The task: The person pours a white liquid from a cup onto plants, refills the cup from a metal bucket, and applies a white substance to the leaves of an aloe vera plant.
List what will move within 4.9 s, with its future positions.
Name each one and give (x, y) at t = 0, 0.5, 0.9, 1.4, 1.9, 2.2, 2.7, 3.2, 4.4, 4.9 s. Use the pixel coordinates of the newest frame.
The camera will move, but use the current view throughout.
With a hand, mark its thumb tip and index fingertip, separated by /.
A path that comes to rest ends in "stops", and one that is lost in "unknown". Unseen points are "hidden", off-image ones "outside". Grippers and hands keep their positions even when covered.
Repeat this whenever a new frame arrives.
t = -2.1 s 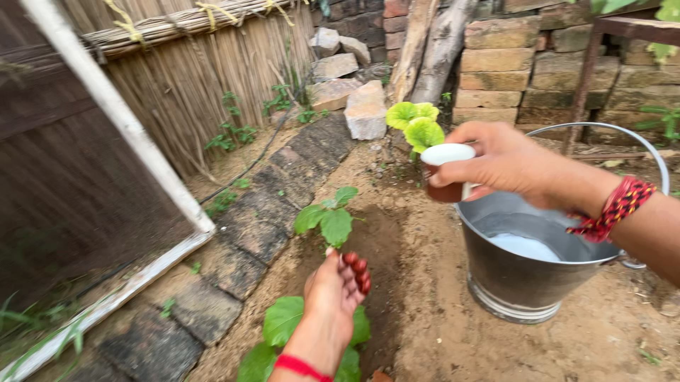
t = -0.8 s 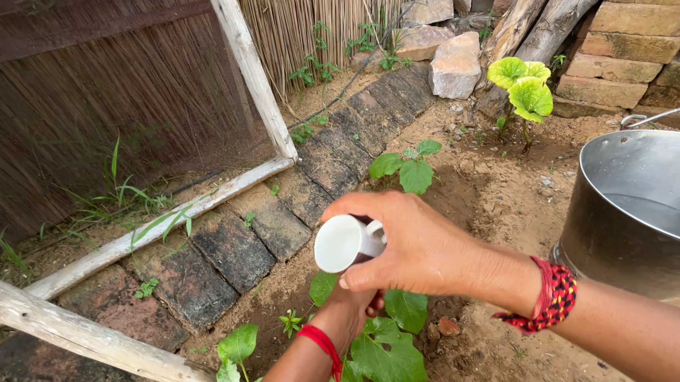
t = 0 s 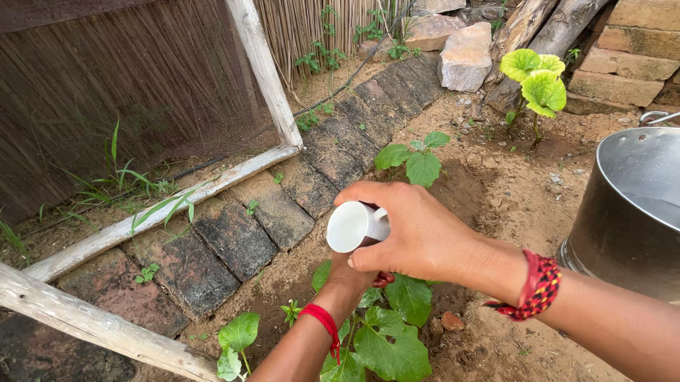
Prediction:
small brown and white cup: (355, 226) (381, 224) (390, 256) (364, 279) (338, 231) (376, 177) (377, 179) (388, 164) (625, 196) hidden
metal bucket: (633, 210) (633, 210) (633, 210) (633, 210) (633, 210) (633, 210) (633, 210) (633, 210) outside (638, 195)
left hand: (393, 244)/(377, 213) (370, 267)/(370, 259) (410, 274)/(408, 256) (406, 315)/(413, 286) (363, 265)/(365, 249) (394, 204)/(389, 187) (384, 202)/(386, 204) (389, 200)/(392, 186) (630, 163)/(622, 155) (587, 157)/(566, 160)
right hand: (356, 262)/(342, 210) (369, 256)/(369, 206) (390, 290)/(370, 227) (368, 319)/(344, 252) (342, 267)/(320, 205) (372, 205)/(360, 153) (375, 208)/(364, 160) (387, 190)/(380, 149) (617, 197)/(629, 184) (575, 228)/(575, 221)

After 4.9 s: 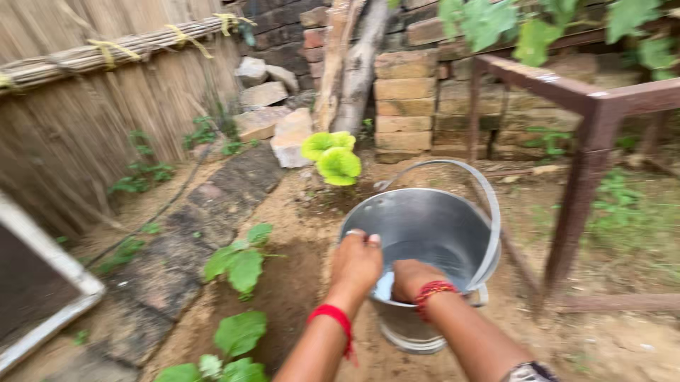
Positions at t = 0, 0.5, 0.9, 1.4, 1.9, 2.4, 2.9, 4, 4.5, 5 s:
metal bucket: (416, 258) (432, 263) (365, 263) (349, 203) (347, 180) (435, 189) hidden hidden hidden hidden
left hand: (375, 234)/(366, 236) (413, 166)/(354, 175) (447, 175)/(395, 175) (439, 174)/(433, 178) (417, 156)/(417, 163) (404, 157)/(401, 161) (434, 134)/(438, 140) unknown
right hand: (400, 290)/(401, 280) (377, 210)/(382, 193) (400, 196)/(419, 186) (399, 193)/(408, 185) (405, 182)/(400, 190) (396, 170)/(393, 180) (447, 152)/(444, 165) unknown

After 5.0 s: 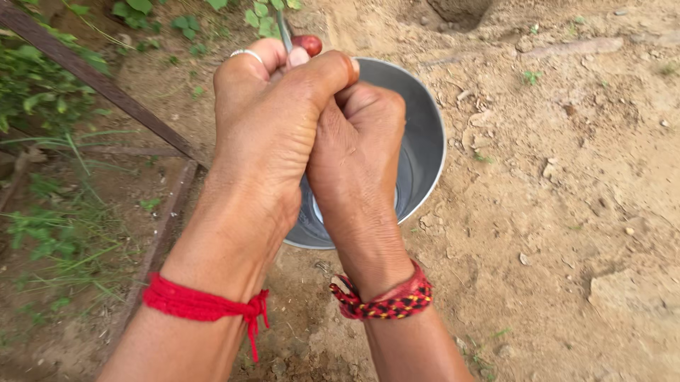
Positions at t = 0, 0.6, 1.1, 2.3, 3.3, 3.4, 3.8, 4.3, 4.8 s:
metal bucket: (367, 159) (361, 119) (353, 111) (396, 14) outside outside outside outside outside
left hand: (344, 64)/(328, 63) (294, 161)/(222, 135) (314, 171)/(315, 178) (346, 99)/(340, 99) outside outside outside outside outside
right hand: (304, 63)/(291, 113) (458, 54)/(447, 73) (431, 137)/(448, 127) (507, 20)/(492, 15) outside outside outside outside outside

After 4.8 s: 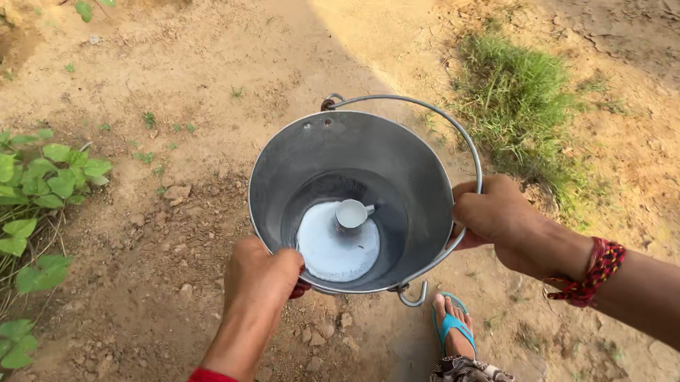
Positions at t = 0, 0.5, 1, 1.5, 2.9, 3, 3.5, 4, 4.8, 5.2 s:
metal bucket: (352, 202) (356, 209) (308, 111) (267, 66) (140, 4) outside outside outside (96, 3) outside
left hand: (296, 257)/(298, 255) (323, 287)/(324, 282) (286, 163)/(285, 169) (252, 98)/(257, 101) (128, 26)/(130, 32) (127, 20)/(128, 25) (102, 20)/(104, 23) (67, 5)/(45, 3) (91, 29)/(88, 26) (93, 20)/(88, 18)
right hand: (455, 211)/(438, 216) (467, 207)/(447, 207) (407, 103)/(391, 101) (351, 52)/(342, 58) outside outside outside outside (132, 36)/(130, 39) (138, 40)/(135, 43)

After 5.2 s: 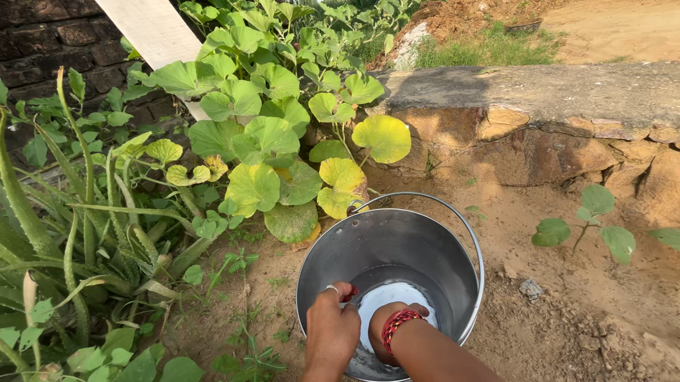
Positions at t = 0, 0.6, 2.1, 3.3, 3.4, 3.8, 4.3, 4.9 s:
small brown and white cup: hidden hidden (207, 355) outside outside outside outside outside
metal bucket: (387, 292) (399, 301) (413, 229) stops
left hand: (346, 305)/(349, 290) (346, 316)/(348, 300) outside/(214, 312) outside outside outside outside (1, 267)/outside
right hand: (393, 356)/(388, 345) (372, 341)/(359, 333) (250, 347)/(225, 352) outside outside outside outside outside

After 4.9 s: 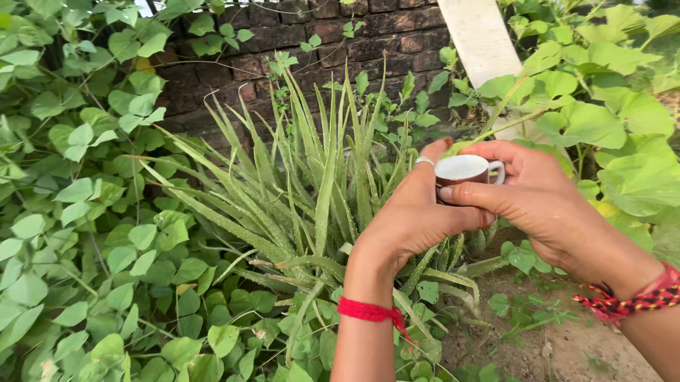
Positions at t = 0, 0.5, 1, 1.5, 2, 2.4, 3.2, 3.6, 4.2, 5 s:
small brown and white cup: (463, 177) (422, 176) (421, 186) (437, 186) (436, 183) (433, 177) (431, 176) (431, 181) (440, 182) (448, 180)
long aloe vera leaf: hidden hidden (412, 274) (415, 262) (418, 251) (421, 242) (435, 254) (466, 243) (479, 173) (494, 212)
left hand: (482, 222)/(449, 147) (460, 197)/(428, 165) (453, 210)/(412, 175) (469, 208)/(429, 177) (467, 207)/(428, 169) (464, 202)/(431, 162) (465, 194)/(425, 162) (464, 197)/(425, 166) (476, 202)/(433, 168) (480, 207)/(439, 167)
right hand: (457, 189)/(454, 158) (438, 158)/(429, 162) (428, 236)/(430, 233) (400, 263)/(381, 242) (413, 264)/(386, 234) (446, 229)/(423, 220) (451, 249)/(437, 239) (437, 223)/(437, 220) (462, 198)/(464, 204) (472, 229)/(475, 237)

